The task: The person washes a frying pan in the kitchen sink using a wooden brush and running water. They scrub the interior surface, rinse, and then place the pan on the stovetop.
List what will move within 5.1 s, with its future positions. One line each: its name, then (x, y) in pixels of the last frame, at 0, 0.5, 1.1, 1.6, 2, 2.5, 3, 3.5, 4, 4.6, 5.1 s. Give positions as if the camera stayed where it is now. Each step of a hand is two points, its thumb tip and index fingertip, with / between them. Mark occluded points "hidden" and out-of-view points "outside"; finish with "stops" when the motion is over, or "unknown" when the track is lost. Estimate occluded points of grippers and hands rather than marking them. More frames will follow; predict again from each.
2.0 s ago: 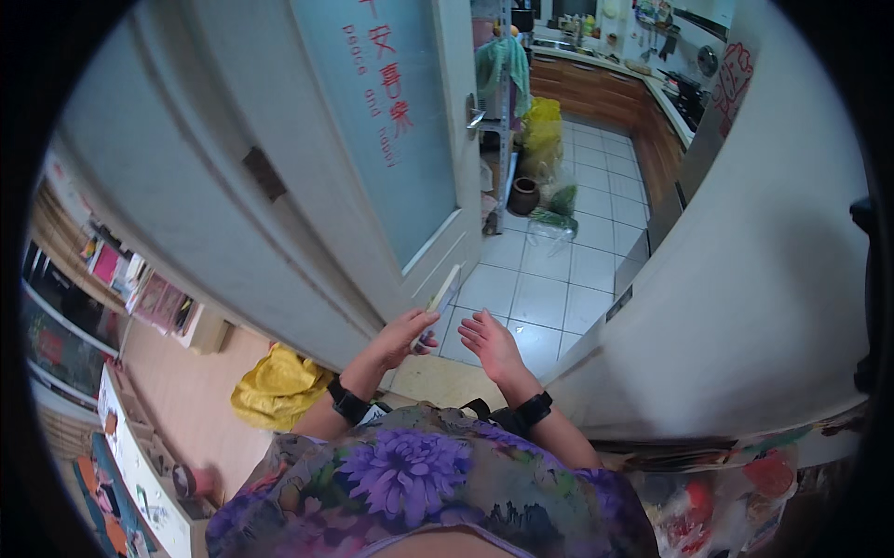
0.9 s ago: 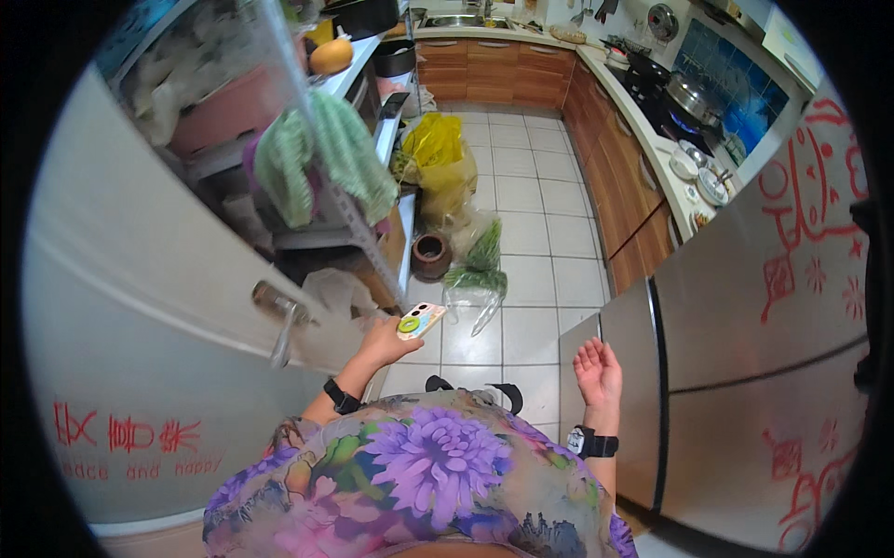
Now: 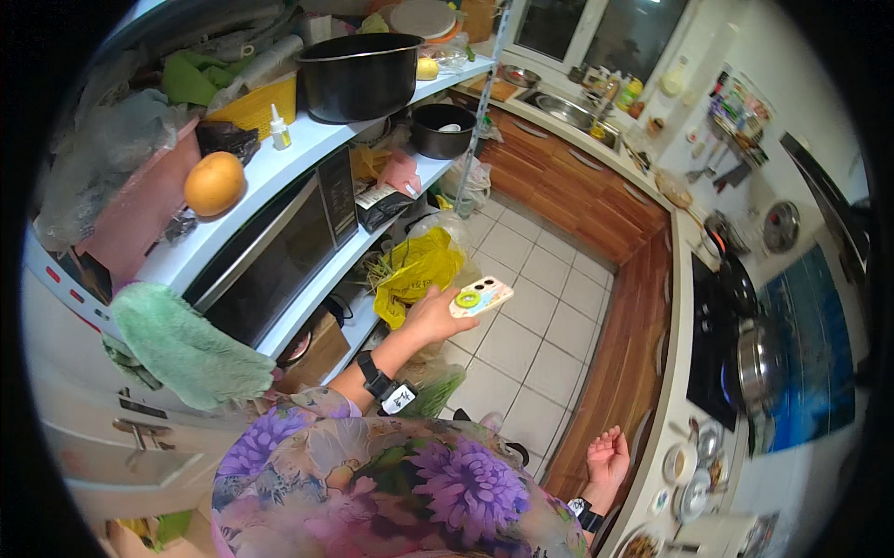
smartphone in a colorful case: (479, 297) (513, 146) (475, 61) (482, 56) (448, 59) hidden hidden hidden hidden hidden hidden
translucent plastic water scoop: (675, 187) (675, 187) (675, 187) (675, 187) (675, 187) (675, 187) (675, 187) (675, 187) (675, 187) (668, 181) (678, 168)
left hand: (474, 325)/(455, 291) (517, 168)/(490, 145) (483, 74)/(458, 63) (488, 67)/(467, 59) (452, 69)/(432, 61) (502, 109)/(494, 109) (588, 136)/(579, 141) (615, 164)/(607, 165) (637, 184)/(631, 184) (659, 193)/(655, 195) (669, 177)/(669, 179)
right hand: (623, 435)/(619, 428) (642, 275)/(637, 272) (625, 212)/(621, 211) (603, 178)/(599, 177) (607, 171)/(603, 171) (632, 182)/(628, 181) (650, 209)/(646, 209) (656, 233)/(652, 230) (679, 264)/(676, 261) (678, 251)/(674, 248) (669, 173)/(666, 175)

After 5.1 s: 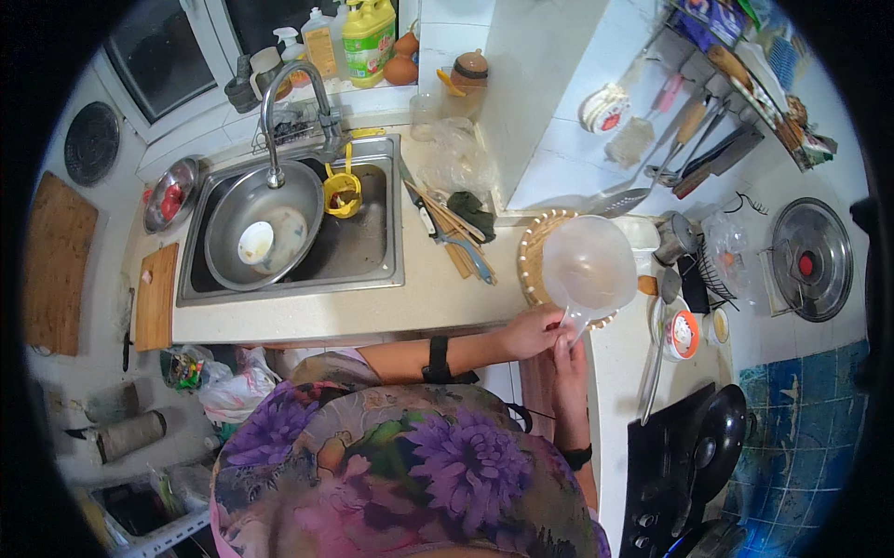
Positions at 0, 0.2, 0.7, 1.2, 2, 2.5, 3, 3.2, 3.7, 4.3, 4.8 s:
translucent plastic water scoop: (588, 268) (539, 259) (485, 246) (437, 47) (502, 31) (503, 22) (502, 44) (499, 22) (504, 24) (495, 36) (495, 36)
left hand: (565, 341)/(566, 329) (531, 332)/(530, 315) (437, 287)/(442, 278) (449, 84)/(440, 86) (515, 59)/(504, 63) (509, 47)/(498, 51) (498, 60)/(493, 66) (489, 45)/(488, 48) (501, 45)/(498, 50) (476, 76)/(473, 69) (661, 463)/(641, 468)
right hand: (563, 340)/(556, 325) (553, 308)/(545, 293) (526, 285)/(510, 286) (583, 378)/(569, 373) (579, 408)/(568, 404) (596, 418)/(585, 413) (580, 420)/(569, 415) (579, 421)/(569, 417) (580, 417)/(571, 413) (588, 466)/(576, 460) (684, 522)/(667, 508)

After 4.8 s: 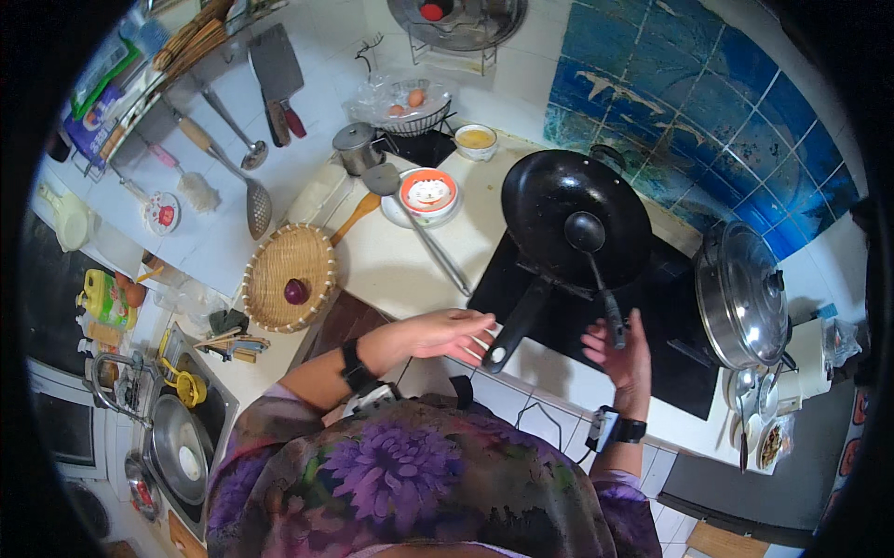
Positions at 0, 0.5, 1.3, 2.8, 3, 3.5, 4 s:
black frying pan: (576, 220) (564, 222) (238, 457) (185, 521) (186, 523) (186, 523) (184, 516)
ladle with a gray handle: (596, 272) (597, 273) (282, 437) (176, 447) (192, 429) (191, 441) (162, 464)
left hand: (489, 317)/(496, 334) (534, 343)/(516, 345) outside (253, 556)/outside outside stops
right hand: (637, 312)/(602, 321) (596, 312)/(585, 316) (334, 465)/(336, 461) (198, 446)/(202, 444) (213, 435)/(215, 430) (197, 434)/(202, 438) (174, 462)/(179, 459)

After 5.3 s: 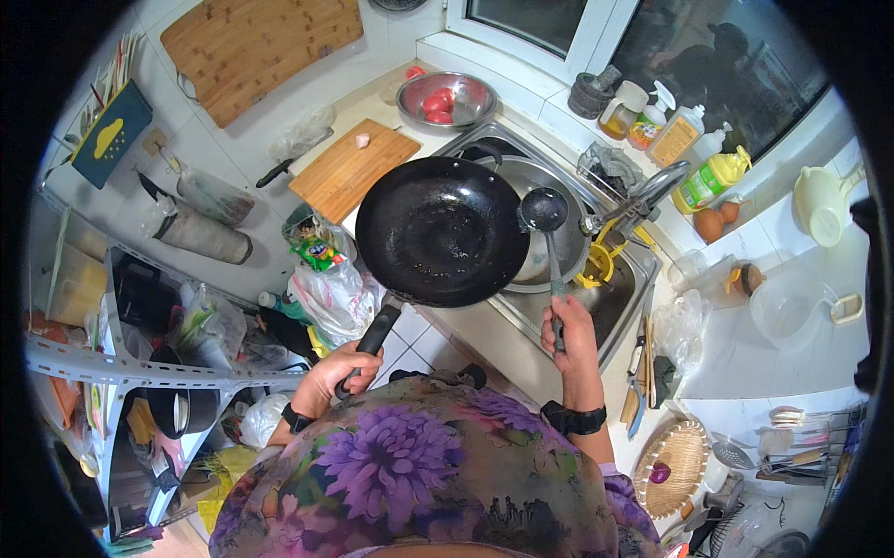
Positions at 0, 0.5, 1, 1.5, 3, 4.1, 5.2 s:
black frying pan: (443, 232) (443, 232) (442, 232) (448, 235) (537, 297) (525, 289) (459, 310)
ladle with a gray handle: (550, 254) (559, 255) (554, 277) (541, 263) (665, 531) (669, 540) hidden
left hand: (379, 361)/(373, 362) (378, 364)/(378, 360) (378, 364)/(379, 358) (376, 362)/(375, 356) (502, 382)/(490, 381) (417, 391)/(400, 405) (385, 410)/(377, 413)
right hand: (558, 297)/(555, 300) (543, 307)/(560, 297) (557, 296)/(553, 304) (535, 310)/(537, 306) (620, 536)/(612, 537) unknown

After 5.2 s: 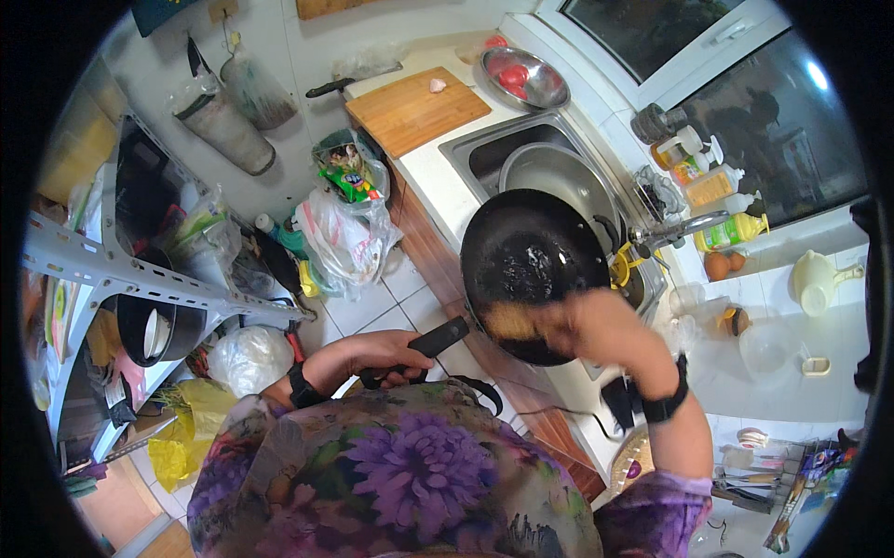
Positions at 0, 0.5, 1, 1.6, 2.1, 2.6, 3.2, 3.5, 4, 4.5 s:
wooden pot brush: (531, 322) (587, 331) (589, 291) (551, 314) (547, 317) (545, 348) (527, 300) (561, 358) (550, 352) (551, 339)
right hand: (557, 328)/(543, 316) (601, 336)/(599, 324) (612, 305)/(614, 299) (569, 349)/(566, 333) (575, 348)/(571, 330) (588, 356)/(585, 345) (583, 322)/(577, 312) (588, 367)/(583, 347) (582, 366)/(577, 344) (585, 358)/(578, 333)

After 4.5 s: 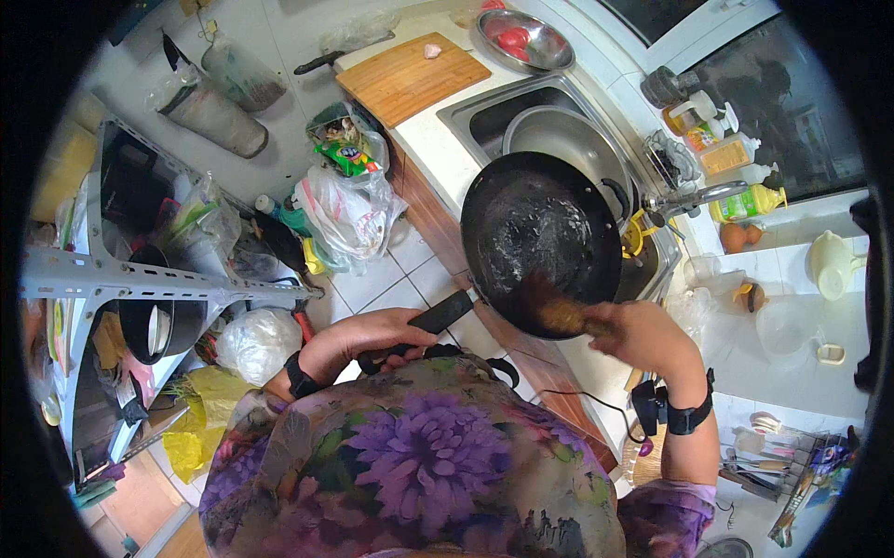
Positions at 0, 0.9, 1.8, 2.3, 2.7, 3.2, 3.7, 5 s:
wooden pot brush: (562, 312) (508, 210) (615, 260) (615, 241) (565, 205) (551, 285) (549, 297) (531, 283)
right hand: (596, 336)/(590, 308) (547, 234)/(536, 220) (654, 252)/(656, 251) (640, 247)/(649, 249) (624, 237)/(619, 218) (612, 304)/(606, 286) (611, 311)/(602, 297) (577, 326)/(576, 307)

